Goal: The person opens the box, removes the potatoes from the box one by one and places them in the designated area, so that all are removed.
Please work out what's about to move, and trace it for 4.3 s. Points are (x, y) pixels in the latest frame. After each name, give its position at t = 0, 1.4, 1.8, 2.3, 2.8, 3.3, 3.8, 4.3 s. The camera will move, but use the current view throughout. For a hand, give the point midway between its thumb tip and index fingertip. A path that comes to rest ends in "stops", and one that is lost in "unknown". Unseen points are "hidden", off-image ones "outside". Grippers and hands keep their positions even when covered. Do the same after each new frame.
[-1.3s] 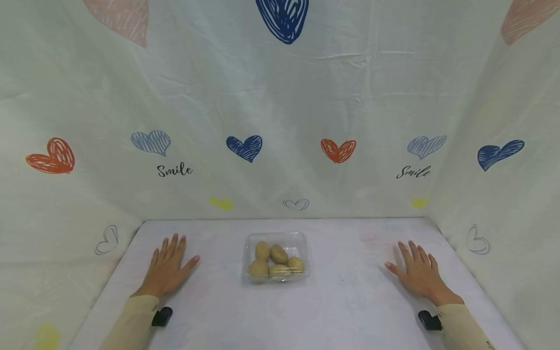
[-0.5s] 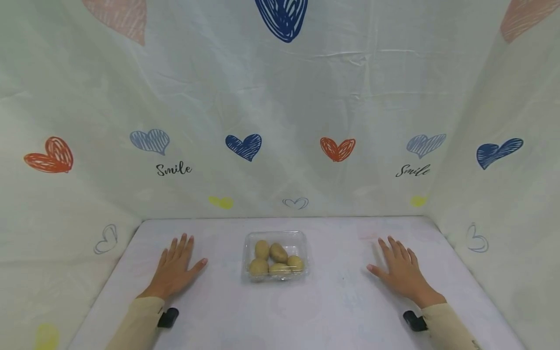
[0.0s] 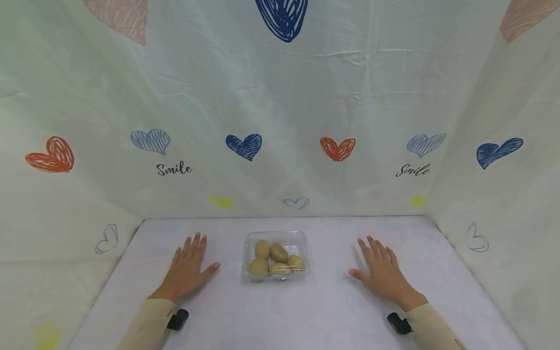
left hand: (206, 253) (242, 263) (248, 263) (254, 262) stops
right hand: (354, 258) (307, 268) (298, 269) (295, 266) stops

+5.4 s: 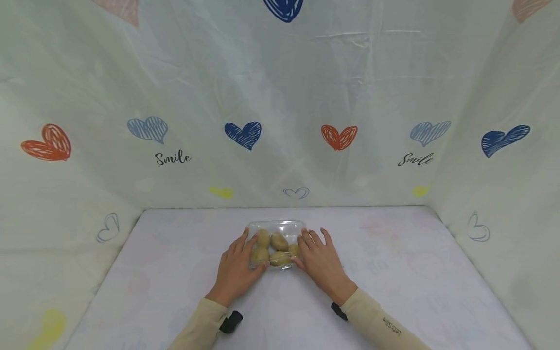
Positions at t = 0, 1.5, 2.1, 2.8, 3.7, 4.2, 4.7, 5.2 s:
left hand: (259, 251) (255, 254) (252, 256) (249, 255) (248, 252) (244, 246) (240, 247) (242, 252)
right hand: (293, 250) (293, 252) (294, 253) (294, 252) (297, 244) (298, 234) (298, 225) (300, 215)

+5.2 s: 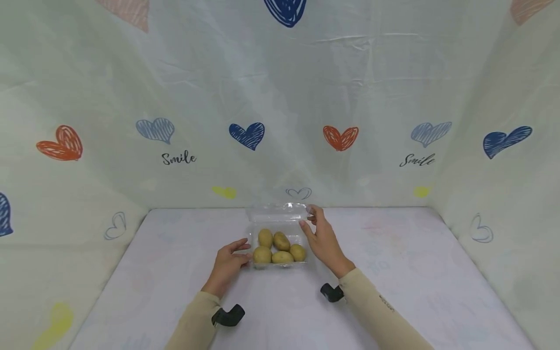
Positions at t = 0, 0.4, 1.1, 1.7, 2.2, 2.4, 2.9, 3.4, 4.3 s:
round yellow potato: (298, 253) (298, 253) (298, 253) (298, 253) (298, 253) (298, 253) (296, 251) (295, 251) (295, 240)
right hand: (302, 215) (302, 214) (294, 229) (289, 243) (290, 246) (290, 249) (292, 256) (292, 254) (293, 243)

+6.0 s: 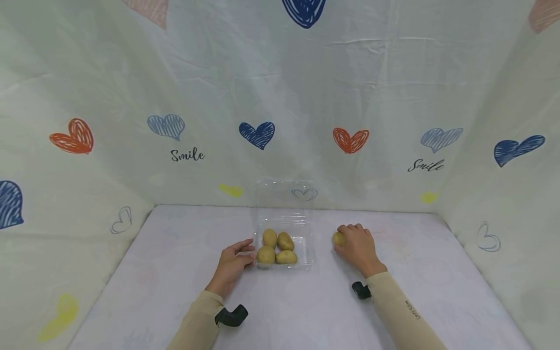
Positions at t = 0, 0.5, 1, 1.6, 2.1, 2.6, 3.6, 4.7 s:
right hand: (337, 240) (336, 239) (325, 237) (300, 244) (290, 247) (289, 245) (285, 243) (290, 249)

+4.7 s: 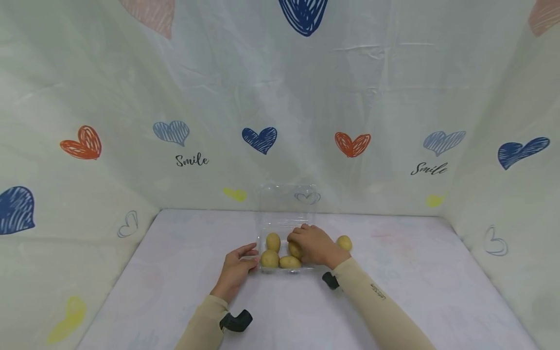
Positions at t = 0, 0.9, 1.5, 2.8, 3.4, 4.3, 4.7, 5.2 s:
oval brownish potato: (295, 249) (322, 242) (346, 247) (363, 249) (359, 245) stops
right hand: (293, 252) (318, 246) (344, 251) (363, 253) (358, 247) (358, 248) (344, 250) (316, 253)

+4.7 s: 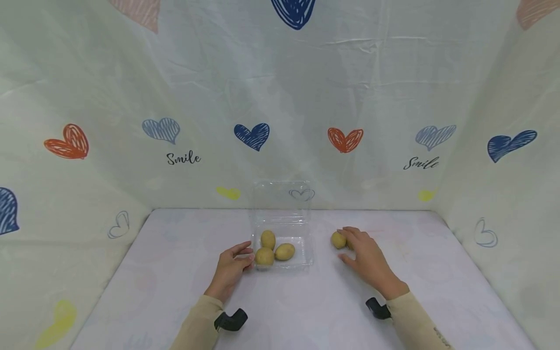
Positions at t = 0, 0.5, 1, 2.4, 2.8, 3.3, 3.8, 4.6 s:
oval yellow potato: (284, 252) (284, 252) (284, 252) (284, 252) (284, 253) (287, 250) (288, 249) (307, 239)
right hand: (338, 246) (310, 250) (290, 252) (280, 259) (280, 257) (279, 252) (283, 254) (301, 243)

